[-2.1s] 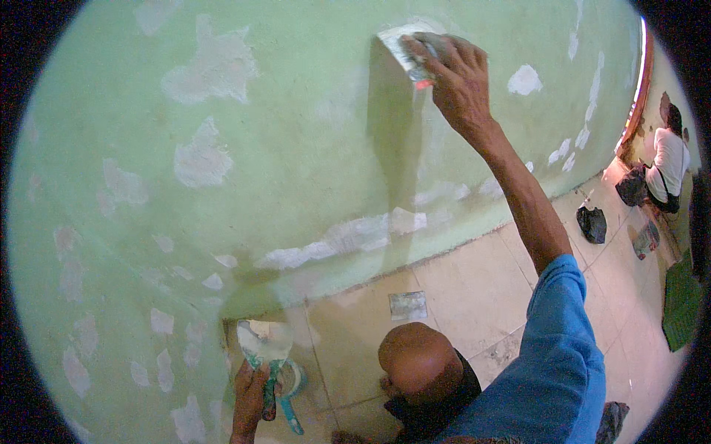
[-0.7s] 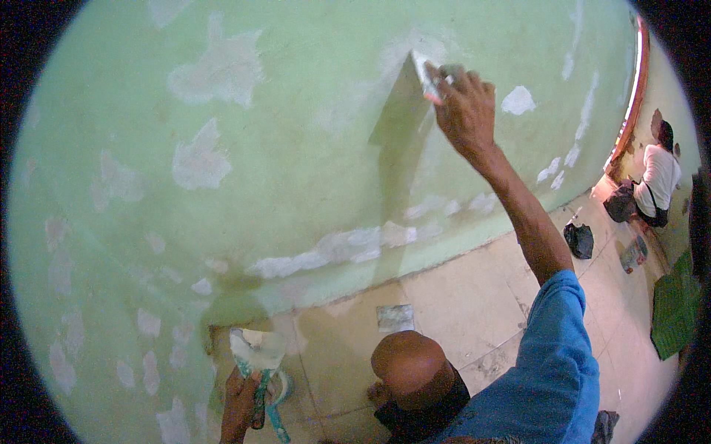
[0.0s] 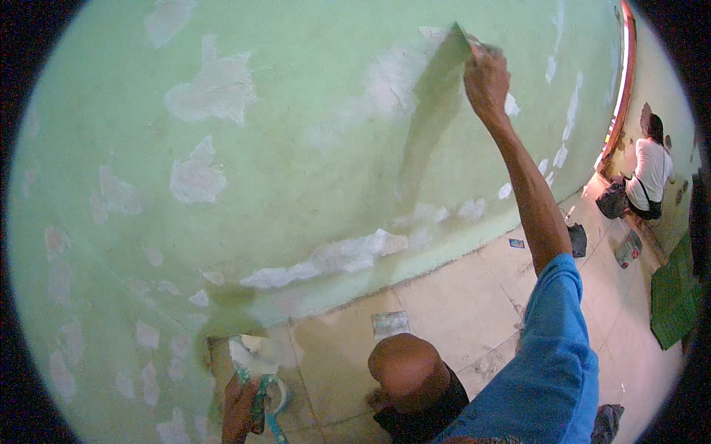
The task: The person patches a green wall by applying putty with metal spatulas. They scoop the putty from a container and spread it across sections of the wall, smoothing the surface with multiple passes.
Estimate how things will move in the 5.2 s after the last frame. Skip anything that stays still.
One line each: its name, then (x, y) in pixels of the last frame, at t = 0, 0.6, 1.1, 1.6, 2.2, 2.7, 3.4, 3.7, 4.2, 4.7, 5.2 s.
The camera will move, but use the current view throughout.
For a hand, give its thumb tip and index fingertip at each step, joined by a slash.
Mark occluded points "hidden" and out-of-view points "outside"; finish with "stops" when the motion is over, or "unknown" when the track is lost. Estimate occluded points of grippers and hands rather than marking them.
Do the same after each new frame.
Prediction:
metal scraper with red edge: (472, 47) (412, 66) (397, 149) (262, 117) (247, 143) (243, 146) (321, 124) (261, 122) (272, 145) (309, 96) (285, 106)
left hand: (250, 384)/(250, 376) (257, 381)/(259, 375) (260, 379)/(266, 374) (267, 379)/(268, 371) (260, 380)/(262, 369) (260, 379)/(262, 365) (262, 380)/(266, 374) stops
right hand: (460, 68)/(457, 43) (430, 82)/(421, 58) (409, 165)/(394, 145) (289, 128)/(251, 112) (276, 148)/(245, 124) (271, 154)/(241, 133) (349, 124)/(317, 100) (289, 132)/(264, 107) (302, 141)/(272, 129) (329, 93)/(297, 92) (316, 98)/(285, 94)

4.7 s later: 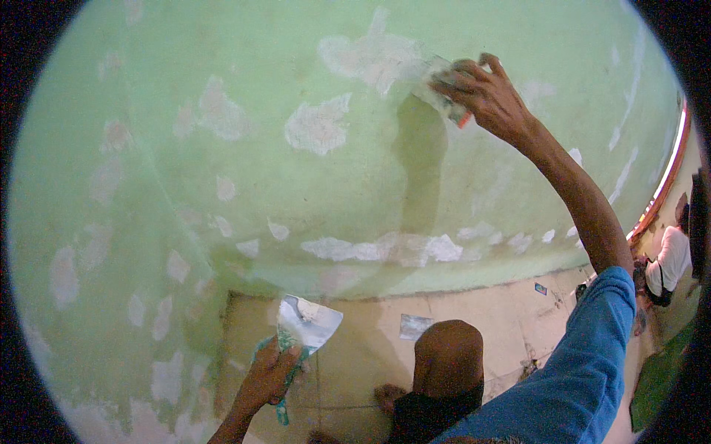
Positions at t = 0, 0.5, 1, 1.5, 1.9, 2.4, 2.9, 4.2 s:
metal scraper with red edge: (442, 91) (422, 91) (380, 90) (393, 234) (432, 145) (418, 235) (416, 321) (348, 343)
putty knife with teal handle: (302, 335) (303, 335) (306, 332) (309, 331) (305, 340) (290, 335) (278, 367) (309, 351)
left hand: (298, 349)/(299, 351) (297, 351)/(301, 349) (298, 349)/(299, 340) (302, 348)/(302, 337) (299, 352)/(299, 348) (285, 349)/(284, 344) (278, 378)/(280, 376) (330, 354)/(324, 355)
right hand: (461, 96)/(434, 83) (450, 96)/(426, 80) (408, 110)/(393, 82) (401, 238)/(408, 239) (443, 148)/(449, 138) (433, 239)/(434, 233) (418, 329)/(415, 327) (426, 339)/(419, 317)

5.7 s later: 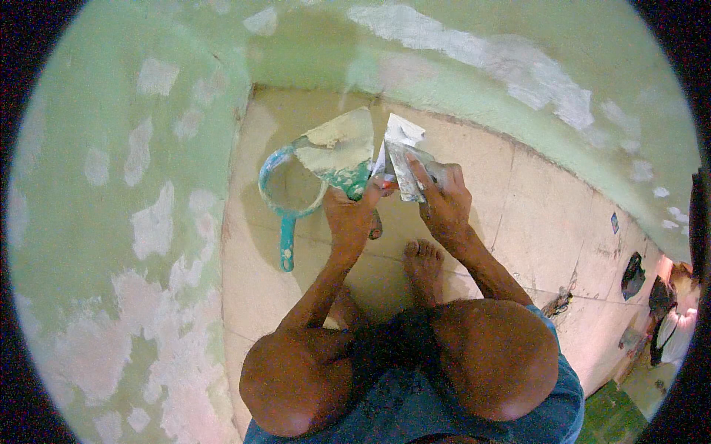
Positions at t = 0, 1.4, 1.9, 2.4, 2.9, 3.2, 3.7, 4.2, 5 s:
metal scraper with red edge: (398, 144) (402, 149) (393, 159) (402, 165) (406, 171) (404, 168) (400, 175) (394, 174) (420, 161)
putty knife with teal handle: (344, 166) (345, 168) (337, 167) (340, 167) (344, 169) (340, 168) (348, 165) (327, 176) (357, 154)
plain rectangular metal scraper: (416, 172) (404, 182) (438, 148) (474, 132) (445, 140) (494, 120) (449, 167) (600, 190) (587, 311)
left hand: (380, 183)/(367, 169) (373, 185)/(359, 173) (369, 181)/(355, 178) (378, 186)/(364, 173) (374, 188)/(369, 181) (374, 189)/(362, 181) (378, 187)/(369, 178) (361, 199)/(351, 194) (384, 173)/(379, 169)
right hand: (423, 189)/(408, 158) (417, 190)/(403, 161) (440, 169)/(434, 136) (477, 134)/(477, 113) (449, 135)/(440, 125) (492, 135)/(494, 126) (456, 189)/(442, 174) (585, 207)/(591, 197) (594, 307)/(591, 299)

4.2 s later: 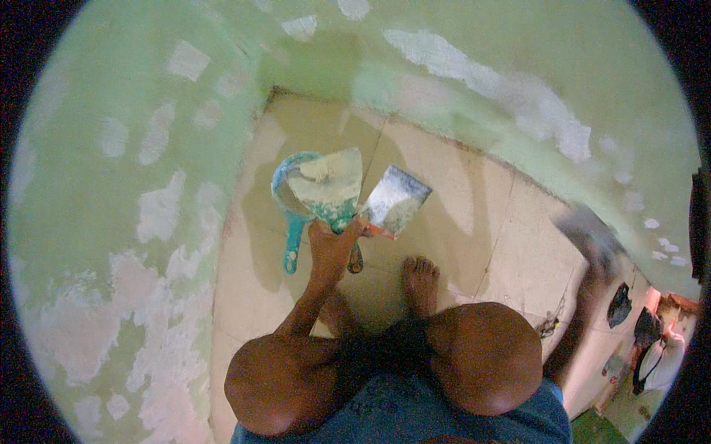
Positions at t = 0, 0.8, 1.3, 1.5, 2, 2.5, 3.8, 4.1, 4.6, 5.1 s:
metal scraper with red edge: (394, 202) (420, 193) (415, 188) (425, 169) (418, 135) (343, 143) (360, 169) (426, 158) (439, 149) (454, 134)
putty knife with teal handle: (332, 198) (362, 180) (351, 188) (362, 173) (303, 181) (301, 173) (313, 181) (261, 165) (170, 158) (162, 171)
plain rectangular metal scraper: (585, 232) (565, 340) (509, 220) (509, 220) (509, 220) (509, 220) (509, 220) (509, 220) hidden hidden
left hand: (362, 223)/(353, 216) (386, 201)/(381, 196) (390, 205)/(381, 197) (396, 196)/(390, 184) (314, 195)/(325, 203) (308, 202)/(310, 202) (319, 217)/(319, 220) (282, 207)/(279, 205) (190, 195)/(194, 177) (190, 202)/(187, 185)
right hand: (571, 245)/(577, 236) (573, 336)/(571, 329) (525, 224)/(537, 215) (446, 221)/(444, 203) (431, 151)/(426, 149) (357, 155)/(356, 145) (385, 177)/(361, 167) (429, 170)/(426, 156) (442, 160)/(447, 150) (462, 146)/(463, 126)

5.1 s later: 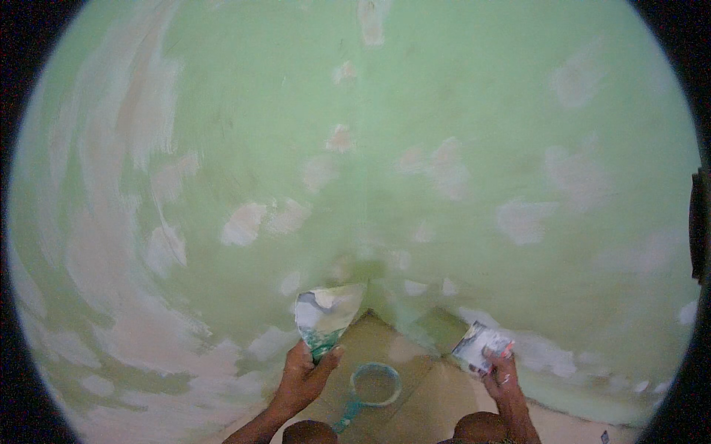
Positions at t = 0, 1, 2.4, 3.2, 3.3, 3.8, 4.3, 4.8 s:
metal scraper with red edge: (482, 347) (448, 385) (431, 377) (431, 371) stops
putty knife with teal handle: (324, 327) (261, 60) outside (326, 4) outside outside outside outside
left hand: (340, 352)/(334, 343) (261, 68)/(260, 100) (320, 13)/(309, 9) (309, 18)/(299, 16) (314, 15)/(303, 15) (314, 5)/(299, 20) (316, 4)/(304, 22) (304, 3)/(290, 15)
right hand: (487, 354)/(488, 342) (460, 380)/(456, 378) (442, 372)/(443, 369) (442, 365)/(441, 367) stops

